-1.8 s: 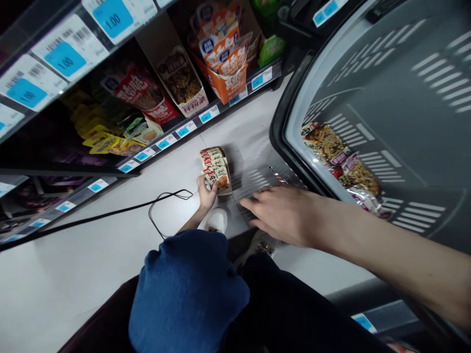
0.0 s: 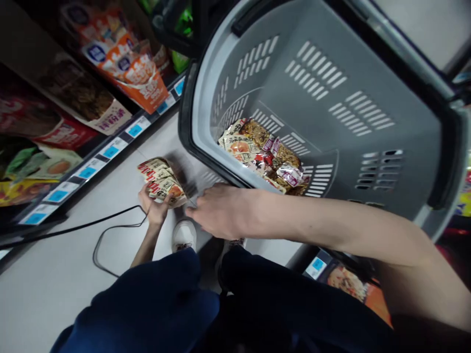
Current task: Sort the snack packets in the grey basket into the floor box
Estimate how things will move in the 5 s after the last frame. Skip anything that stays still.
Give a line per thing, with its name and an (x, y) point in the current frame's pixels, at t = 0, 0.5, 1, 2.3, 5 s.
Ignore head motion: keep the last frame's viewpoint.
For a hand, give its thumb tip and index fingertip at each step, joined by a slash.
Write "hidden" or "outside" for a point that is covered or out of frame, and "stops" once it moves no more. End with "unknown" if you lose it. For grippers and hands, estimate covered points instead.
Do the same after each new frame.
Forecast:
stack of cream and red snack packets: (162, 182) (163, 182) (168, 191) stops
left hand: (172, 194)/(148, 183) (171, 192)/(148, 182) (161, 195)/(147, 184) (183, 198)/(172, 194) (118, 187)/(133, 165)
right hand: (202, 223)/(195, 216) (213, 129)/(220, 140) unknown

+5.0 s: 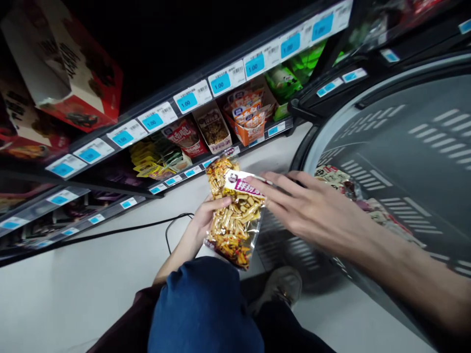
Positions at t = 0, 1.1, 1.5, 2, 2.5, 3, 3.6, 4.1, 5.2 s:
bunch of purple-labelled noodle snack packets: (235, 214) (248, 172) (258, 184) (258, 186) (255, 195) (258, 181) (254, 188) (251, 187) (253, 191)
left hand: (234, 194)/(238, 180) (228, 180)/(225, 163) (252, 198)/(235, 169) (234, 203)/(238, 182) (232, 199)/(230, 195) (233, 188)/(228, 181) (243, 193)/(224, 170) (232, 196)/(214, 168) (249, 206)/(226, 179)
right hand: (282, 205)/(259, 199) (282, 182)/(292, 173) (285, 189)/(301, 184) (283, 192)/(294, 187) (285, 203)/(293, 195) (287, 193)/(302, 181) (282, 189)/(292, 172) (280, 189)/(289, 175) (270, 197)/(287, 180)

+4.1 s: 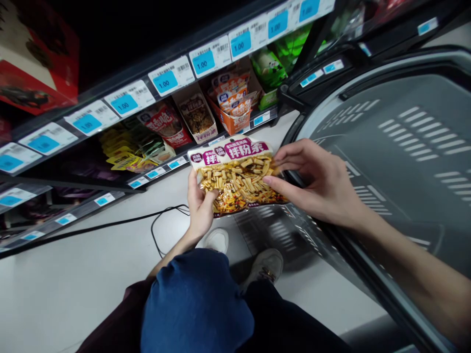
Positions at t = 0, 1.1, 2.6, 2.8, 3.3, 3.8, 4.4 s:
bunch of purple-labelled noodle snack packets: (237, 178) (240, 182) (192, 188) (182, 190) (187, 191) (201, 186) (214, 171)
left hand: (219, 189)/(199, 160) (235, 198)/(212, 171) (201, 182)/(207, 175) (187, 186)/(190, 178) (193, 184)/(200, 177) (207, 178)/(214, 168) (206, 169)/(197, 161)
right hand: (266, 180)/(274, 166) (256, 188)/(273, 171) (261, 183)/(258, 187) stops

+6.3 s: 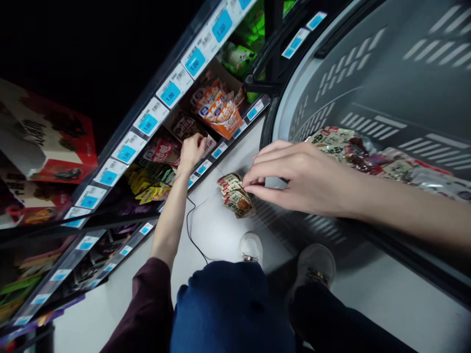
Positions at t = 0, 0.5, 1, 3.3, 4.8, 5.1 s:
left hand: (205, 139)/(203, 140) (216, 151)/(206, 149) (212, 150)/(206, 148) unknown
right hand: (253, 182)/(251, 193) (254, 181)/(252, 193) (253, 182)/(251, 194) (368, 153)/(367, 149) unknown

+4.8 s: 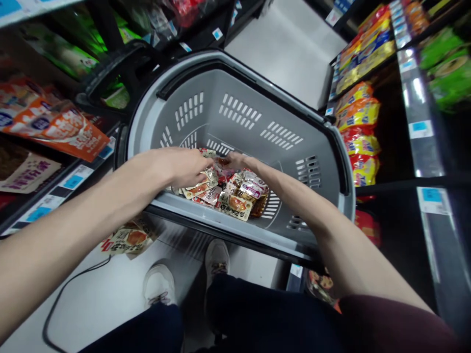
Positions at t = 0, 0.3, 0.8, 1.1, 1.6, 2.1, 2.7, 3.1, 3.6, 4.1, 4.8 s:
clear red-topped meat snack packet: hidden (232, 155) (237, 152) (246, 113) (253, 145) (253, 146) (251, 145) (255, 124) (246, 141) (250, 159) (243, 161)
clear red-topped meat snack packet: hidden (239, 157) (251, 146) (259, 143) (286, 143) (292, 138) (274, 153) (263, 157) (273, 171) (268, 183) (258, 175)
left hand: (205, 174)/(206, 170) (206, 168)/(217, 161) (220, 140)/(238, 147) (227, 134)/(231, 128) (245, 171)/(248, 140) (228, 164)/(241, 143) (238, 153)/(240, 142) (251, 134)/(236, 127) (244, 148)/(243, 134) (256, 183)/(248, 188) (247, 177)/(244, 185)

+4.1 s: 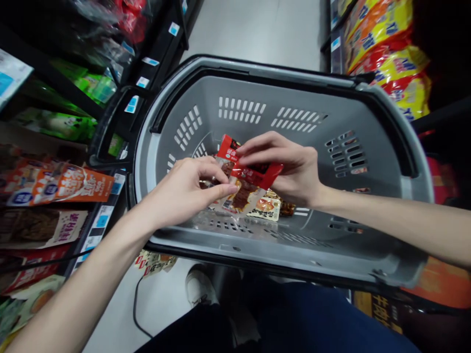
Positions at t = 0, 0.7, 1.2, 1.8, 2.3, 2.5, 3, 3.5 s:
clear red-topped meat snack packet: (225, 163) (221, 167) (217, 154) (216, 148) (214, 146) (212, 144) (209, 142) (154, 130)
clear red-topped meat snack packet: (247, 188) (238, 180) (243, 173) (252, 160) (251, 160) (251, 159) (250, 160) (254, 174)
left hand: (239, 188)/(234, 195) (229, 183)/(232, 191) (216, 172)/(224, 161) (211, 168)/(224, 130) (213, 168)/(220, 128) (211, 168)/(216, 126) (210, 167)/(206, 127) (154, 125)/(160, 124)
right hand: (243, 181)/(242, 175) (245, 185)/(227, 139) (247, 164)/(243, 132) (253, 154)/(255, 121) (253, 152)/(254, 119) (253, 151)/(256, 120) (253, 151)/(254, 120) (248, 160)/(247, 133)

